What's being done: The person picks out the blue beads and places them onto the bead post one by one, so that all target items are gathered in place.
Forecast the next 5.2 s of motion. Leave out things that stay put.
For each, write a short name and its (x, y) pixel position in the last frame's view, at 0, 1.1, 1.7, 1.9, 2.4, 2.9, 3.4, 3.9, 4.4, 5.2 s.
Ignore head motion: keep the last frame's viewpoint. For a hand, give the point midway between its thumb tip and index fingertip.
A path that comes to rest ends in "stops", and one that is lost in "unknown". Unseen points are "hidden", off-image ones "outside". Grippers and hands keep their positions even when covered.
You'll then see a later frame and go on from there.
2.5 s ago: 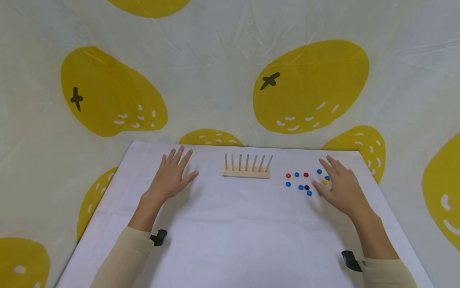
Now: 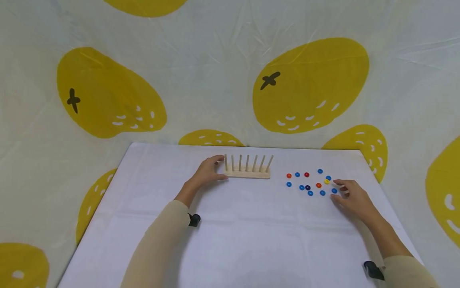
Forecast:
blue bead: (334, 190) (334, 190) (334, 191) (334, 191) (334, 189) (327, 180) (310, 170) (287, 163) (263, 155) (234, 151)
right hand: (337, 190) (338, 192) (339, 193) (339, 194) (338, 192) (332, 182) (315, 172) (291, 165) (267, 158) (238, 153)

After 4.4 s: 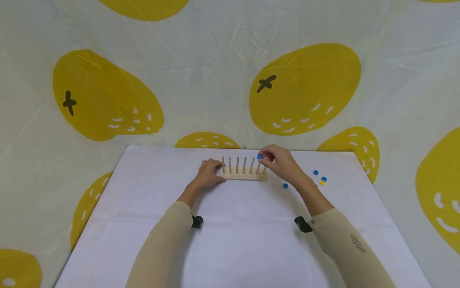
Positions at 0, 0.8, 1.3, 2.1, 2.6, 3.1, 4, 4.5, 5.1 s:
blue bead: (260, 157) (232, 153) (224, 154) (223, 156) (223, 157) (224, 171) stops
right hand: (264, 159) (235, 155) (227, 156) (226, 158) (227, 159) (226, 158) (241, 152) (268, 161) (298, 174)

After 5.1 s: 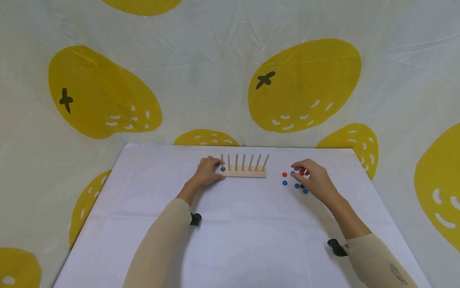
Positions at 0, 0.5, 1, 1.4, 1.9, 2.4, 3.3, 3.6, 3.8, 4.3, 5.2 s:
blue bead: (317, 190) (317, 190) (317, 190) (317, 190) (318, 190) (317, 190) (312, 178) (303, 171) (294, 168) (270, 161) (240, 151)
right hand: (297, 172) (318, 184) (323, 191) (322, 192) (322, 193) (322, 193) (318, 180) (308, 174) (299, 171) (275, 163) (244, 154)

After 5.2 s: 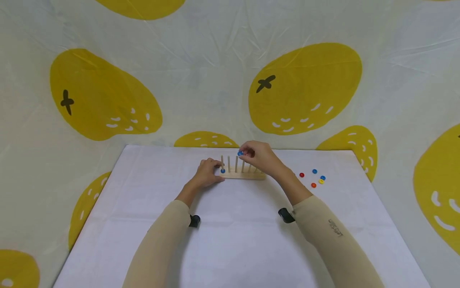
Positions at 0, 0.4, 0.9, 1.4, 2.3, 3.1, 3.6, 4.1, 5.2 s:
blue bead: (240, 154) (229, 152) (222, 154) (222, 155) (221, 156) (223, 169) stops
right hand: (244, 156) (233, 154) (226, 156) (225, 157) (225, 158) (226, 158) (229, 157) (242, 162) (301, 183)

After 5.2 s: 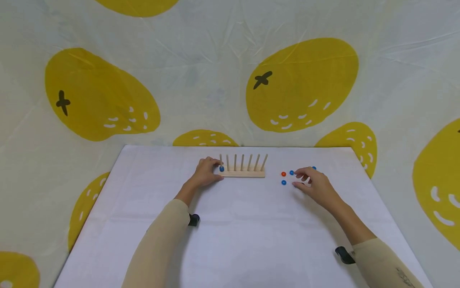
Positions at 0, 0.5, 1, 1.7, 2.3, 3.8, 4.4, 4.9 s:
blue bead: (305, 190) (305, 190) (305, 190) (305, 190) (305, 189) (265, 155) (239, 149) (224, 152)
right hand: (300, 180) (312, 190) (310, 192) (310, 193) (311, 192) (270, 158) (243, 152) (228, 153)

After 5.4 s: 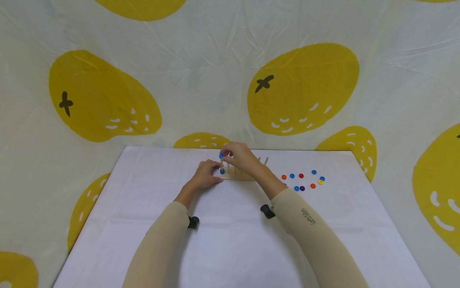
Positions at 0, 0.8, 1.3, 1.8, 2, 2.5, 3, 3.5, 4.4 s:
blue bead: (221, 155) (221, 157) (222, 158) (222, 169) stops
right hand: (225, 158) (225, 159) (226, 159) (228, 157) (230, 156) (245, 158) (271, 167) (294, 176) (302, 189)

